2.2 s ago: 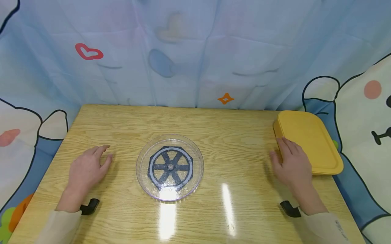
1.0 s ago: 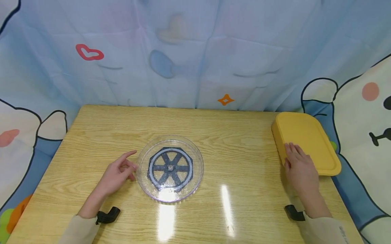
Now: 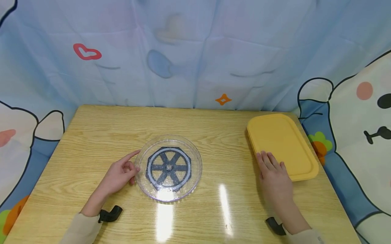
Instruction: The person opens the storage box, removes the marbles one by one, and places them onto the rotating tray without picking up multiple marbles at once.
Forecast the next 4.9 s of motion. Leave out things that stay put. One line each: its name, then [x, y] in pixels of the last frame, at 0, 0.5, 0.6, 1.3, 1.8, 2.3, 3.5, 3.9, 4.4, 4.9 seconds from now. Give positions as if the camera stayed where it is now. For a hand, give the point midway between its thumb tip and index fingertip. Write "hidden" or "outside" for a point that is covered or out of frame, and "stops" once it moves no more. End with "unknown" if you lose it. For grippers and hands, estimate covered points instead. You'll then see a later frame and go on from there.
yellow storage box with hinged lid: [282, 148] [265, 155] [262, 155] [253, 157] stops
right hand: [267, 162] [253, 166] [249, 167] [241, 172] [241, 172] [247, 167] [341, 143] [345, 148] [338, 156] [330, 164]

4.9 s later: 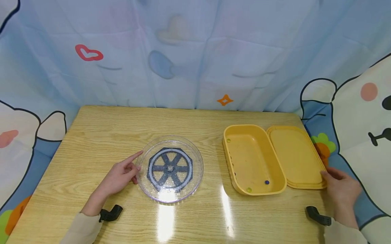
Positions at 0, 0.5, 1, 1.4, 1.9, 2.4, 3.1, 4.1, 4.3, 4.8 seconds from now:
yellow-green marble: [229, 140] [229, 140] [229, 140] [229, 140] [229, 140] [229, 140] [229, 138] [231, 135] [232, 133] [219, 136]
right hand: [333, 166] [332, 168] [328, 155] [292, 142] [261, 135] [240, 136] [237, 137] [239, 134] [239, 132] [227, 136]

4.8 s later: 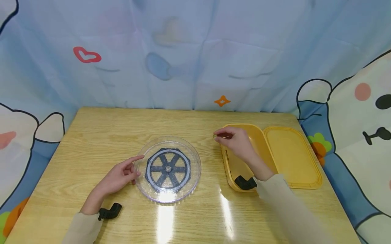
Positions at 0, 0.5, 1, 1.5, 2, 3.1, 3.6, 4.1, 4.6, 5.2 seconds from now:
yellow-green marble: [215, 136] [182, 155] [171, 163] [146, 186] stops
amber marble: hidden [226, 151] [226, 151] [226, 151] [226, 151] hidden [227, 150] [227, 149] [227, 137] [190, 144]
right hand: [224, 137] [193, 155] [181, 161] [181, 159] [198, 147] [236, 143] [236, 150] [236, 149] [237, 137] [201, 144]

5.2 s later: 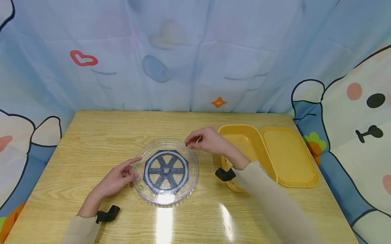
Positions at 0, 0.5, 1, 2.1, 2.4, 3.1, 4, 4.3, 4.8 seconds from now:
amber marble: [187, 145] [163, 161] [146, 189] stops
green marble: hidden [225, 157] [225, 157] hidden hidden [225, 157] [226, 144] [222, 141] [191, 150]
right hand: [198, 145] [175, 159] [176, 158] [232, 139] [235, 145] [234, 156] [236, 144] [231, 140] [202, 149]

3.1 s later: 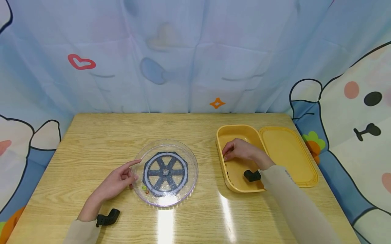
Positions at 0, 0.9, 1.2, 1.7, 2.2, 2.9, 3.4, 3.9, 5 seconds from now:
green marble: [224, 158] [225, 145] [221, 141] [190, 151] [167, 165] [156, 199] stops
right hand: [233, 156] [235, 144] [230, 141] [201, 150] [180, 164] [183, 160] [206, 145] [230, 138] [233, 159]

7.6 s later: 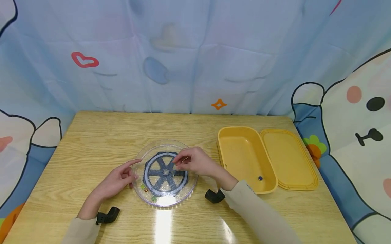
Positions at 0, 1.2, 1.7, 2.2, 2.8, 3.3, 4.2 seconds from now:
amber marble: [175, 166] [149, 196] stops
pale yellow marble: [225, 166] [225, 166] [225, 166] [227, 167] [227, 165] [228, 157] [202, 158]
right hand: [186, 164] [234, 146] [236, 162] [236, 165] [236, 165] [238, 156] [212, 157]

